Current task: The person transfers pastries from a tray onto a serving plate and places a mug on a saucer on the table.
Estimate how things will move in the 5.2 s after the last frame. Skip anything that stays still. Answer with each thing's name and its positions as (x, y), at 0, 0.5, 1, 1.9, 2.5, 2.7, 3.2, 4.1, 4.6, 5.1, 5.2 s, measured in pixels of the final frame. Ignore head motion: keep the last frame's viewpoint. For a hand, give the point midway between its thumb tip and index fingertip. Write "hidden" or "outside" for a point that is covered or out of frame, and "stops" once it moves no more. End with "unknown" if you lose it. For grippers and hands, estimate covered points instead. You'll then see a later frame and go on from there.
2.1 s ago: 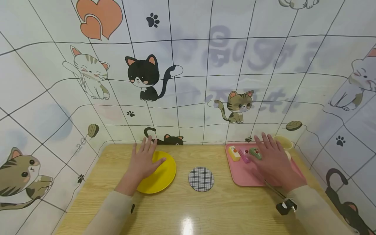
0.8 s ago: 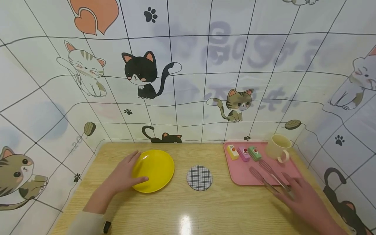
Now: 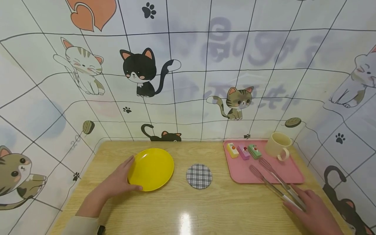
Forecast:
metal tongs with white grips: (278, 185) (279, 185) (278, 184) (268, 178) (256, 172) (253, 171) (251, 168) (241, 166) (220, 164) (204, 165) (202, 166)
yellow cake slice: (232, 150) (232, 150) (232, 150) (232, 150) (232, 150) (232, 150) (232, 149) (221, 144) (200, 145) (182, 148) (180, 150)
right hand: (291, 194) (292, 197) (292, 197) (280, 190) (266, 183) (264, 181) (261, 180) (253, 178) (235, 175) (218, 175) (215, 175)

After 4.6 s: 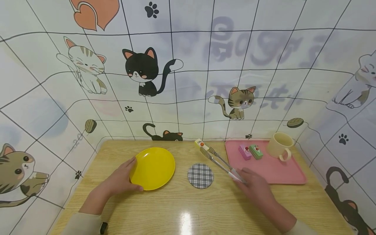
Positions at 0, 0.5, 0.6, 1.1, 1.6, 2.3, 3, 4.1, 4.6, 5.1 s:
metal tongs with white grips: (222, 164) (206, 165) (204, 166) (191, 165) (182, 165) (179, 164) (179, 163) (218, 160) (242, 163) (261, 165)
yellow cake slice: (201, 145) (184, 147) (182, 149) (169, 151) (160, 153) stops
right hand: (236, 175) (219, 174) (216, 175) (204, 173) (195, 171) (192, 171) (192, 170) (230, 171) (250, 177) (268, 179)

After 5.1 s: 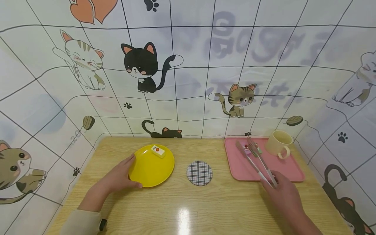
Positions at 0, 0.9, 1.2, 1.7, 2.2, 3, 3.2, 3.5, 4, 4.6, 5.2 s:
metal tongs with white grips: (260, 163) (260, 169) (261, 171) (259, 170) (257, 169) (228, 165) (219, 164) (210, 163) (195, 163) (176, 164) (168, 166)
pink cake slice: (246, 149) (246, 149) (245, 149) (243, 149) (240, 147) (207, 146) (198, 147) (188, 147) (172, 148) (154, 152) (147, 155)
right hand: (267, 176) (268, 184) (268, 183) (269, 181) (268, 181) (239, 176) (232, 174) (224, 172) (208, 170) (190, 172) (179, 173)

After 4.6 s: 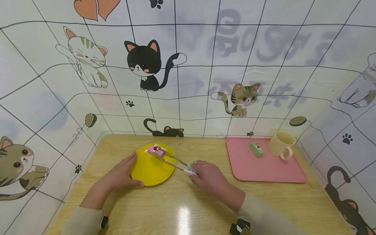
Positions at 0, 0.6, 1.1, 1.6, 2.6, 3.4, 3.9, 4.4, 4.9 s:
metal tongs with white grips: (177, 163) (170, 165) (167, 165) (166, 164) (179, 166) (229, 165) (254, 164) (270, 164) (273, 166)
pink cake slice: (156, 151) (149, 153) stops
right hand: (192, 172) (181, 172) (178, 173) (180, 175) (194, 175) (240, 178) (262, 177) (277, 178) (281, 180)

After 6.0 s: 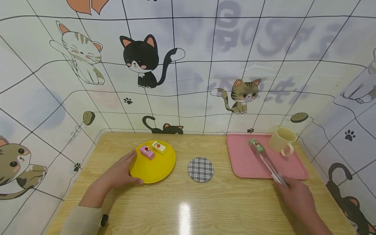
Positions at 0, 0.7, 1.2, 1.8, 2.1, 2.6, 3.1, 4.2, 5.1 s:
metal tongs with white grips: (271, 167) (267, 164) (260, 164) (249, 165) (243, 165) (229, 166) (216, 168) (187, 168) (172, 168)
green cake slice: (256, 146) (252, 144) (243, 143) (231, 143) (223, 144) (209, 149) (194, 153) (163, 161) (149, 164)
right hand: (281, 178) (276, 179) (269, 178) (259, 178) (253, 178) (242, 177) (230, 176) (203, 173) (188, 173)

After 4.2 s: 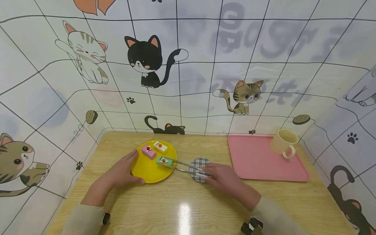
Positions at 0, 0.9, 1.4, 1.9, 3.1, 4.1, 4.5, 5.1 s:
metal tongs with white grips: (189, 168) (174, 168) (172, 168) (170, 168) (183, 163) (221, 164) (235, 166) (253, 171)
green cake slice: (164, 161) (151, 164) stops
right hand: (204, 173) (189, 173) (187, 172) (186, 172) (200, 169) (233, 174) (248, 177) (266, 182)

